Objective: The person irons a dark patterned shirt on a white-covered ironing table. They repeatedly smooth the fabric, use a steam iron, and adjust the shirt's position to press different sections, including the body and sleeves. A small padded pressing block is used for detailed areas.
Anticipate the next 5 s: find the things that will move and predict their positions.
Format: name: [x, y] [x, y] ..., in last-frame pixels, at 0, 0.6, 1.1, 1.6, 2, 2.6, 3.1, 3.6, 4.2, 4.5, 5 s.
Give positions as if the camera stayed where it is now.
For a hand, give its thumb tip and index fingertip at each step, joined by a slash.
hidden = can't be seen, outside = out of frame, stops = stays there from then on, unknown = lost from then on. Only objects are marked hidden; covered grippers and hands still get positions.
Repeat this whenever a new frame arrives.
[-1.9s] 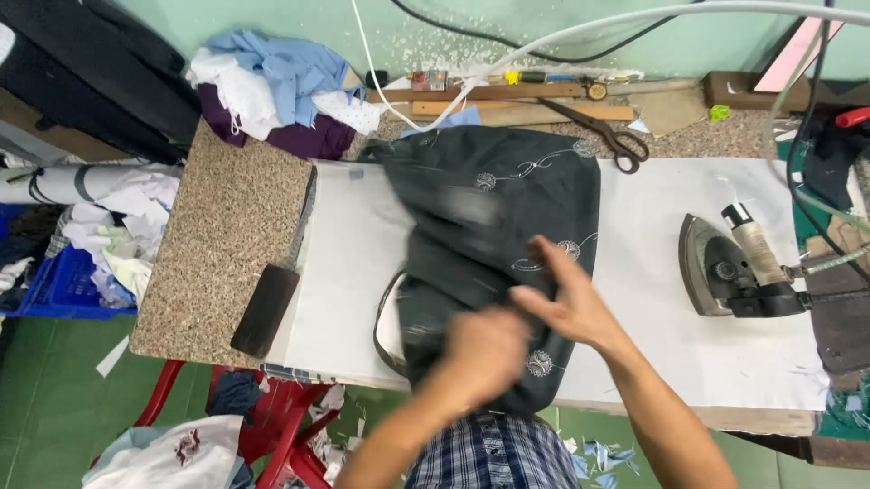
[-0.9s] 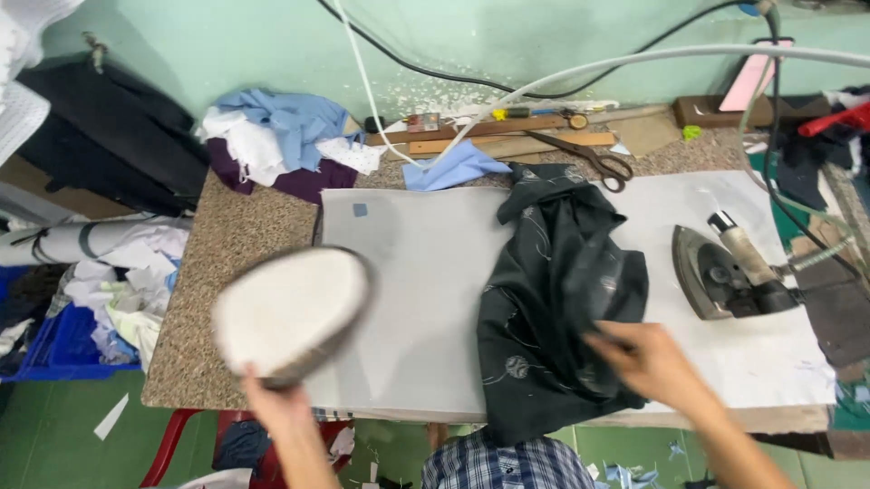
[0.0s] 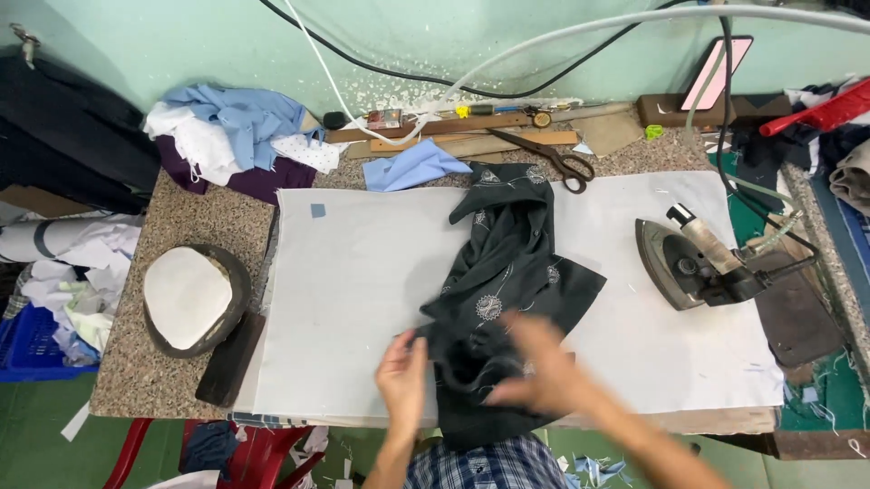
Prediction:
dark patterned shirt: [503, 306] [558, 396] [557, 369] [432, 94] [452, 212] [481, 274] [478, 263] [482, 263] [486, 261] [488, 262] [488, 251]
left hand: [425, 348]/[420, 335] [530, 461]/[534, 437] [331, 400]/[335, 385] [90, 248]/[77, 210] [255, 325]/[267, 291] [333, 410]/[315, 387] [370, 278]/[357, 261] [369, 275]/[356, 252] [353, 345]/[329, 321] [385, 349]/[361, 321] [537, 363]/[524, 324]
right hand: [515, 361]/[518, 309] outside [722, 179]/[753, 180] outside [656, 249]/[648, 236] [659, 381]/[663, 373] [504, 287]/[512, 259] [513, 300]/[515, 270] [578, 371]/[582, 336] [668, 303]/[701, 270] [686, 231]/[700, 231]

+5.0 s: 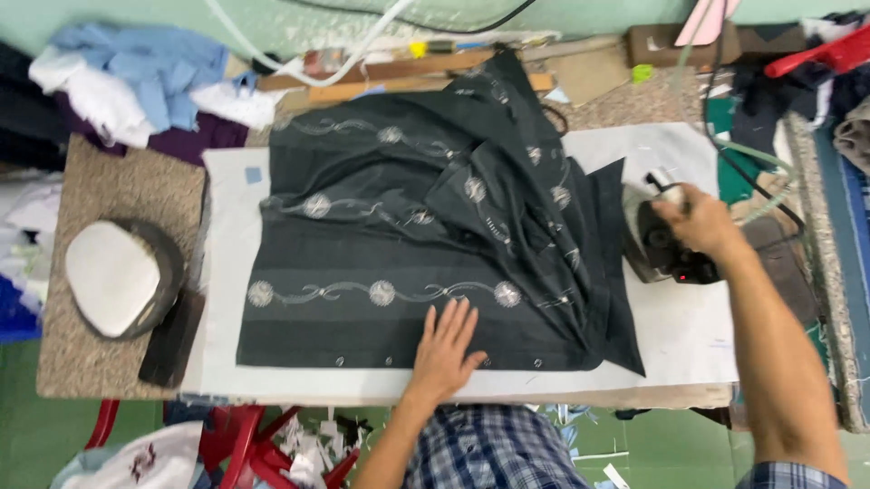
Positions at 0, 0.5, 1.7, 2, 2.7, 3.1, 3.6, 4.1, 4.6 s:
dark patterned shirt: [435, 231] [418, 247] [426, 226] [434, 234] [423, 244] [383, 228] [366, 233] [393, 230] [425, 232]
steam iron: [666, 236] [530, 281] [376, 275] [484, 293] [482, 322] [351, 316] [276, 314] [397, 318] [521, 310]
left hand: [483, 354]/[472, 312] [329, 308]/[304, 283] [325, 263]/[293, 239] [332, 262]/[302, 239] [324, 310]/[299, 291] [246, 352]/[220, 340] [231, 356]/[201, 346] [243, 355]/[214, 344] [288, 327]/[258, 314]
right hand: [658, 207]/[675, 206] [524, 269]/[554, 258] [333, 256]/[361, 255] [452, 269]/[477, 270] [443, 339]/[457, 316] [305, 342]/[320, 318] [217, 337]/[233, 313] [343, 339]/[364, 316] [481, 318]/[494, 296]

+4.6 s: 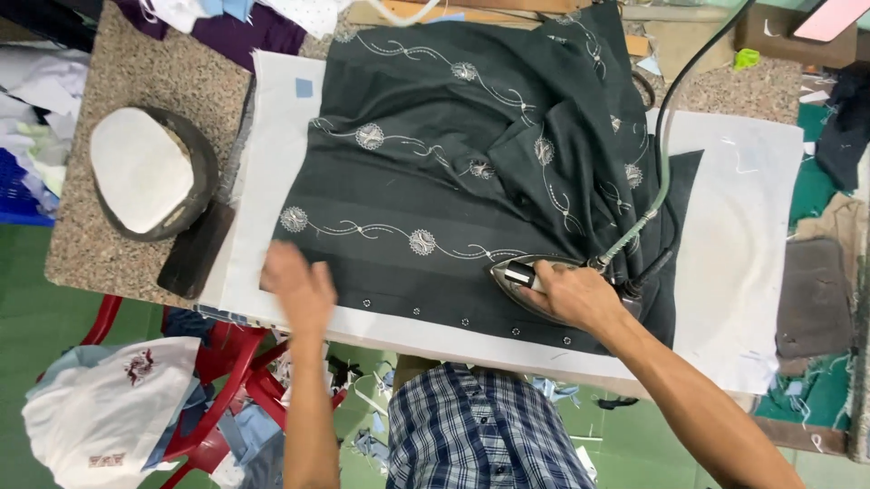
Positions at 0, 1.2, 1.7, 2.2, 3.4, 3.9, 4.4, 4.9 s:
dark patterned shirt: [483, 190] [474, 183] [481, 202] [502, 206] [488, 204] [484, 213] [468, 182] [469, 167]
steam iron: [557, 289] [332, 197] [515, 261] [695, 308] [726, 265] stops
white-topped padded pressing block: [152, 173] [152, 173] [152, 173] [152, 173] [145, 180] [142, 166] [466, 378] [504, 359]
left hand: [318, 262]/[290, 243] [314, 228]/[281, 205] [404, 231]/[385, 195] [442, 277]/[417, 241] [112, 212]/[119, 241] [98, 182]/[105, 174] [392, 381]/[374, 362] [422, 362]/[436, 361]
right hand: [525, 290]/[541, 270] [294, 175]/[321, 171] [489, 230]/[515, 238] [717, 267]/[736, 289] [473, 311]/[480, 291] [650, 360]/[692, 365] [549, 210]/[578, 231] [639, 298]/[621, 287]

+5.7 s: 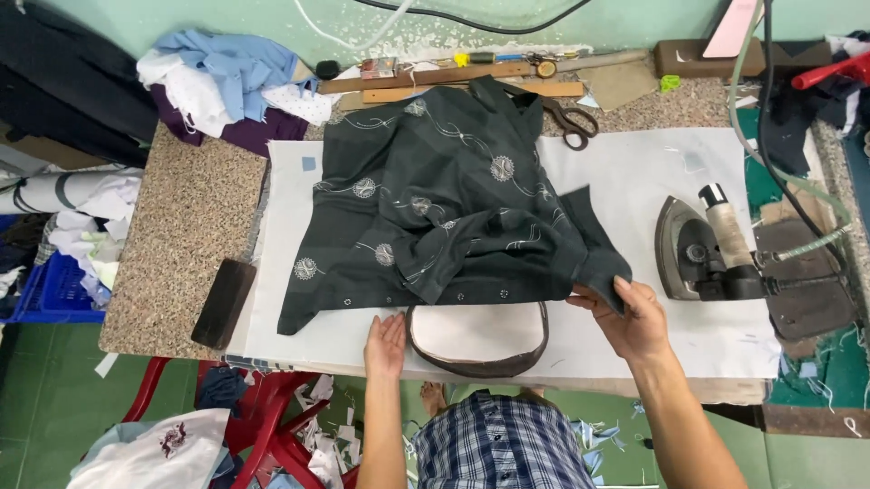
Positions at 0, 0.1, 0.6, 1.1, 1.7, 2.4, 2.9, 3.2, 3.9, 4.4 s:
dark patterned shirt: [442, 211] [443, 212] [444, 131] [431, 220] [434, 246] [450, 247] [437, 249] stops
steam iron: [707, 251] [707, 251] [707, 251] [707, 251] [707, 251] [707, 251] [699, 253] [570, 314] [444, 337] [503, 339]
left hand: [374, 314]/[390, 316] [375, 311]/[390, 312] [196, 173]/[205, 165] [285, 351]/[292, 361] [431, 363]/[416, 338] [510, 344]/[487, 304] [509, 396]/[488, 357] [418, 424]/[387, 398] [381, 447]/[349, 422] [411, 400]/[379, 370]
right hand: [620, 284]/[609, 288] [623, 279]/[616, 287] [676, 87]/[651, 87] [597, 300]/[584, 314] [541, 326]/[538, 307] [684, 287]/[735, 254] [693, 227]/[709, 223] [553, 306]/[580, 305] [396, 340]/[425, 322] [468, 332]/[492, 319]

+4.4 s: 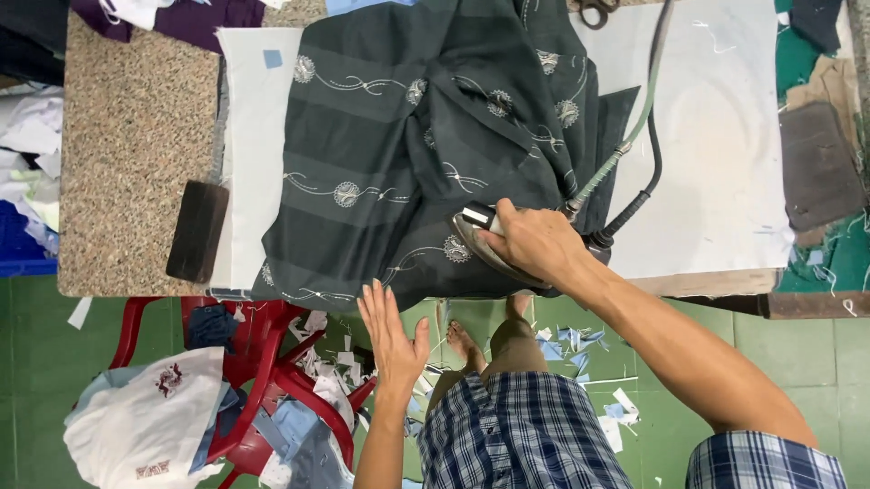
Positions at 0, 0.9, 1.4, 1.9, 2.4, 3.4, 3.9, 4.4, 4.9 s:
dark patterned shirt: [435, 156] [445, 157] [450, 149] [443, 154] [442, 156] [465, 145] [443, 145] [430, 146] [459, 141]
steam iron: [521, 246] [686, 227] [711, 140] [709, 147] [709, 147] [700, 142] [700, 152] [428, 223] [528, 248]
left hand: [425, 317]/[388, 288] [537, 229]/[504, 190] [495, 238]/[464, 202] [327, 265]/[294, 252] [382, 275]/[359, 247] [466, 247]/[436, 211] [398, 300]/[366, 281] [348, 307]/[319, 281] [451, 258]/[416, 221]
right hand: [484, 240]/[509, 224] [666, 193]/[684, 193] [712, 161]/[741, 124] [573, 272]/[613, 261] [576, 281]/[579, 303] [714, 173]/[745, 128] [686, 138]/[712, 119] [397, 226]/[430, 217] [494, 246]/[517, 231]

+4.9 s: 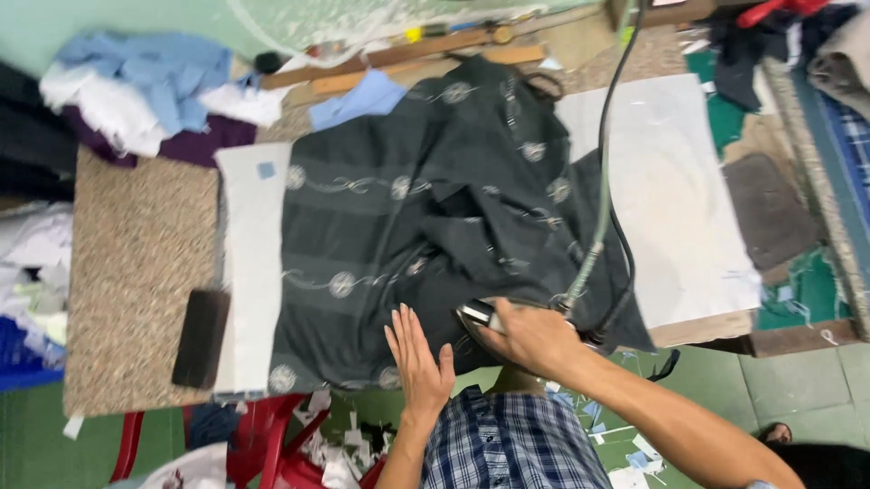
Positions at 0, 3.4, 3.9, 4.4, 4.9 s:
dark patterned shirt: [442, 238] [497, 245] [493, 319] [384, 1] [448, 170]
steam iron: [517, 330] [660, 200] stops
left hand: [447, 345]/[411, 313] [332, 242]/[320, 221] [269, 305]/[233, 277] unknown

